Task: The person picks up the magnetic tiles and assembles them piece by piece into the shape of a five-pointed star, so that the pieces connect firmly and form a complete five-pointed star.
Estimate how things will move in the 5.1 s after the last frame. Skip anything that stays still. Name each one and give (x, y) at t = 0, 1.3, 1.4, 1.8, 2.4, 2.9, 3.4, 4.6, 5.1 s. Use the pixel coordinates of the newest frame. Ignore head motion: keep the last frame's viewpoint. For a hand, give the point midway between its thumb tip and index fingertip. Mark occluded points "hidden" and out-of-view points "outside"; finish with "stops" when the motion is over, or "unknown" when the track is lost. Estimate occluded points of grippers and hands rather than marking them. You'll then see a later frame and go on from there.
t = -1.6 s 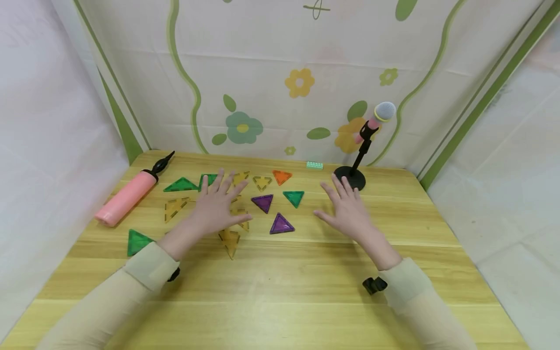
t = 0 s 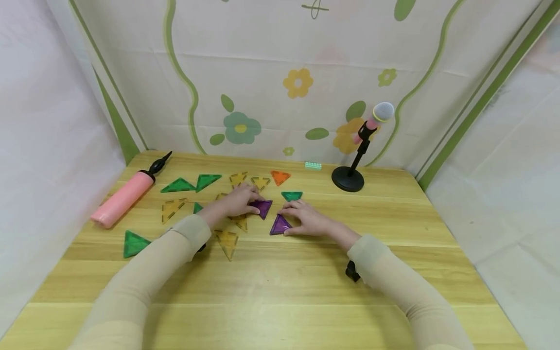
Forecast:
purple triangle tile: (263, 208) (267, 221) stops
small teal triangle tile: (292, 196) (290, 197) (291, 197) (292, 197) (295, 207) (294, 217) stops
left hand: (262, 208) (266, 221) (266, 221) (266, 221) (266, 221) (266, 221) (266, 221) (259, 184) (260, 185)
right hand: (279, 224) (289, 209) (290, 206) (291, 200) (294, 210) (294, 221) stops

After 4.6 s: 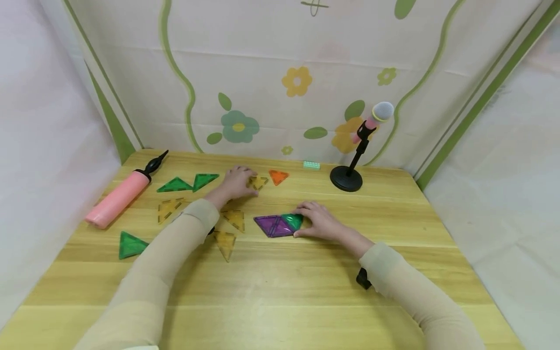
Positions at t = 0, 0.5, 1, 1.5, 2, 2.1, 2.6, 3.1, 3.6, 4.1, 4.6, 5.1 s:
small yellow triangle tile: (259, 182) (260, 183) (262, 190) (269, 194) (280, 198) (283, 200) (287, 203) stops
left hand: (257, 184) (258, 185) (260, 191) (267, 195) (278, 200) (281, 202) (285, 205) (287, 206) (282, 187) (279, 182) (275, 187) (272, 191)

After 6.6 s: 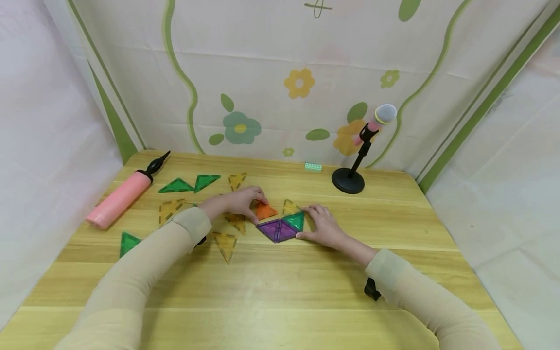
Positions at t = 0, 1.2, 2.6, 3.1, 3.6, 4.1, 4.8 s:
left hand: (263, 215) (256, 210) (219, 202) stops
right hand: (298, 222) (297, 223) (299, 221) (269, 200) (249, 189) (243, 185) (251, 187)

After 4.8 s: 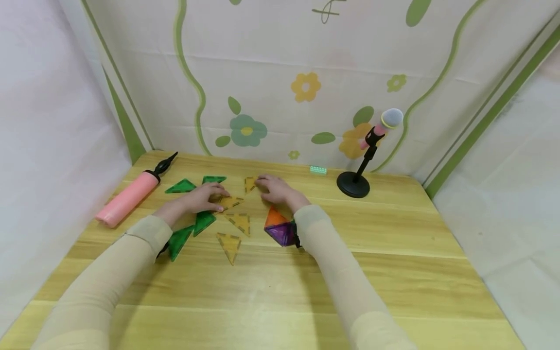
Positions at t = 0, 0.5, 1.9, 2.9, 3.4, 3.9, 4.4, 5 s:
yellow right-triangle tile: (250, 183) (261, 184) (273, 189) (274, 188) (280, 189) (285, 191) (284, 189) (281, 187)
yellow right-triangle tile: (229, 202) (230, 202) (233, 199) (239, 195) (245, 192) (253, 189) (259, 188) (267, 186)
left hand: (225, 203) (225, 203) (227, 199) (235, 196) (241, 193) (250, 190) (257, 188) (267, 186)
right hand: (256, 188) (268, 190) (282, 193) (277, 192) (281, 194) (281, 192) (280, 189) (278, 187)

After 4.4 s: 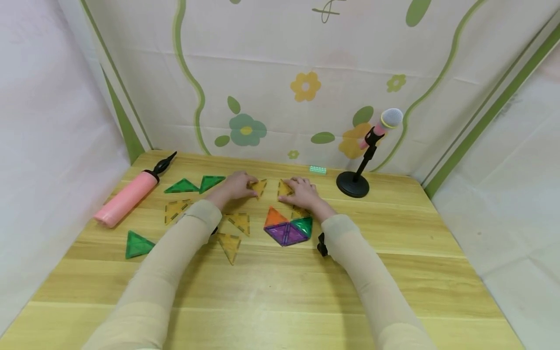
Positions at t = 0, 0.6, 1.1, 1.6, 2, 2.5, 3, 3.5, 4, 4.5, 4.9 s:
green right-triangle tile: (205, 220) (205, 220) (205, 220) (205, 220) (205, 220) (206, 218) (206, 218) (205, 219) (205, 219) (208, 216) (214, 213)
left hand: (257, 188) (266, 186) (264, 187) (243, 190) (219, 203) (209, 220) (208, 221) (208, 221) (208, 221) (211, 216) (217, 210)
right hand: (280, 189) (278, 187) (278, 187) (278, 188) (278, 187) (278, 187) (272, 191) (250, 207) (240, 224) (244, 221) (244, 220)

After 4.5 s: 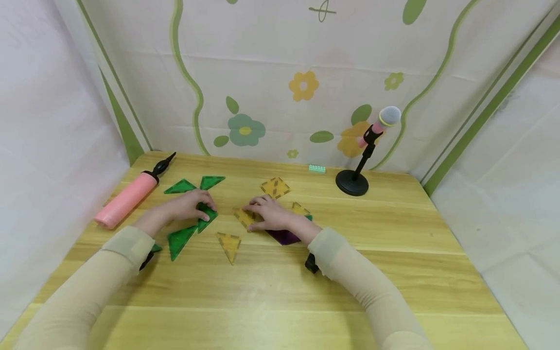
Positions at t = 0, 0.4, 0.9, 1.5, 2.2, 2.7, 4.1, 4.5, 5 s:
yellow right-triangle tile: (245, 219) (246, 217) (246, 216) (246, 215) (247, 214) (247, 214) (250, 208) stops
green right-triangle tile: (207, 216) (213, 213) (216, 211) (216, 209) (214, 208) (221, 210) (237, 208) stops
left hand: (211, 216) (216, 210) (216, 206) (213, 205) (211, 205) (218, 210) (232, 209) (211, 210) (192, 233)
right hand: (243, 220) (244, 219) (244, 217) (245, 216) (246, 217) (245, 216) (248, 210) stops

